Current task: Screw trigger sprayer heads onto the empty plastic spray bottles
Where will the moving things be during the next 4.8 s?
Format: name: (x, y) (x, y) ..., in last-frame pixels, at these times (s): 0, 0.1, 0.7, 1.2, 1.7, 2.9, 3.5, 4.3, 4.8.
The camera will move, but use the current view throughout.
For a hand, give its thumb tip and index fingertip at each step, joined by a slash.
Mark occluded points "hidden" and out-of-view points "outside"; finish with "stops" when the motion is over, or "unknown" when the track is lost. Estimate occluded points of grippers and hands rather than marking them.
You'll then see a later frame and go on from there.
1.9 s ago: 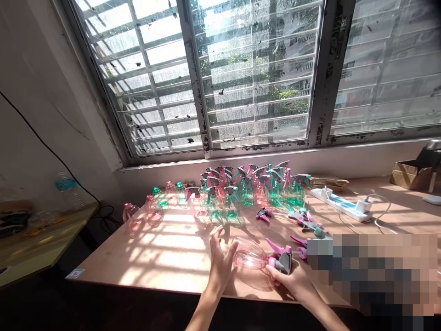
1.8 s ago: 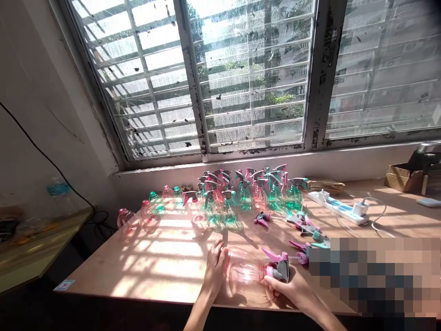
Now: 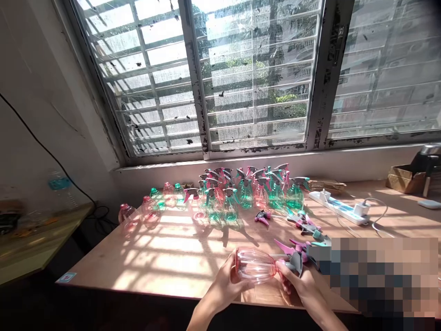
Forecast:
left hand: (256, 290)/(246, 248) (255, 287)/(241, 243) (251, 292)/(239, 244) (248, 286)/(242, 247) (248, 284)/(240, 245) (252, 292)/(243, 247) (250, 288)/(241, 246) (253, 288)/(239, 243) unknown
right hand: (276, 263)/(285, 281) (276, 262)/(285, 279) (274, 264)/(280, 273) (275, 266)/(278, 272) (275, 265)/(279, 272) (278, 262)/(282, 268) (277, 262)/(281, 274) stops

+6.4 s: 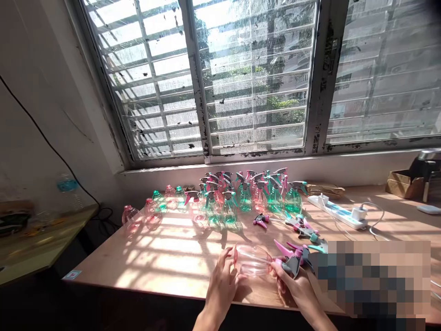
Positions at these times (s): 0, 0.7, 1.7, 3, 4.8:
left hand: (237, 271)/(239, 259) (243, 275)/(240, 257) (241, 273)/(237, 259) (243, 275)/(239, 261) (240, 267)/(240, 269)

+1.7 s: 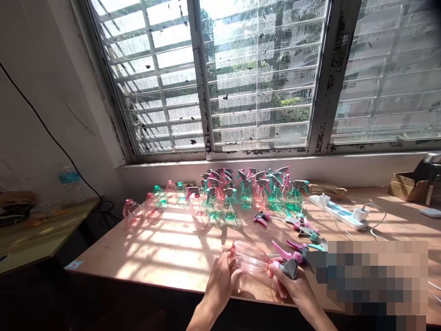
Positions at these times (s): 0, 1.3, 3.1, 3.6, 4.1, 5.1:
left hand: (240, 269)/(237, 255) (242, 270)/(239, 257) (240, 263)/(239, 265) (248, 273)/(240, 265) (238, 268)/(239, 253) (237, 266)/(238, 247)

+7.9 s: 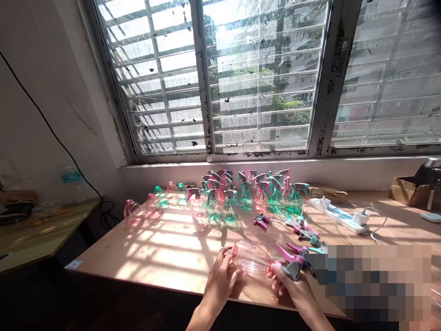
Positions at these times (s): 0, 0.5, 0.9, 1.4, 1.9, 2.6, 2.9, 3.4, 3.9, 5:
left hand: (238, 269)/(239, 257) (236, 266)/(241, 259) (240, 266)/(242, 263) (240, 275)/(241, 260) (238, 267)/(241, 261) (236, 270)/(236, 252) (237, 267)/(237, 252) (244, 276)/(240, 255) stops
right hand: (270, 267)/(271, 276) (270, 268)/(272, 276) (269, 270)/(272, 275) (270, 267)/(271, 269) (270, 268)/(273, 273) (270, 270)/(271, 273) (267, 271)/(274, 286) (271, 269)/(273, 275) stops

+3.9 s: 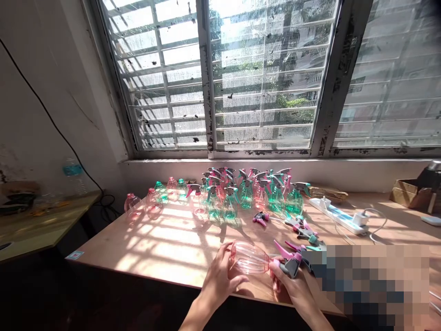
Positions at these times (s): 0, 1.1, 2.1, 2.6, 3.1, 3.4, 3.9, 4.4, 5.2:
left hand: (243, 272)/(240, 248) (240, 271)/(240, 251) (239, 261)/(237, 252) (242, 272)/(238, 252) (239, 267)/(238, 251) (236, 264)/(238, 249) (237, 264)/(239, 251) (237, 264)/(239, 254) (233, 265)/(237, 245)
right hand: (270, 266)/(270, 270) (268, 265)/(270, 273) (266, 264)/(268, 272) (267, 265)/(269, 270) (270, 265)/(271, 269) (269, 266)/(271, 273) (269, 267)/(275, 278) (269, 266)/(274, 278) (271, 262)/(272, 277)

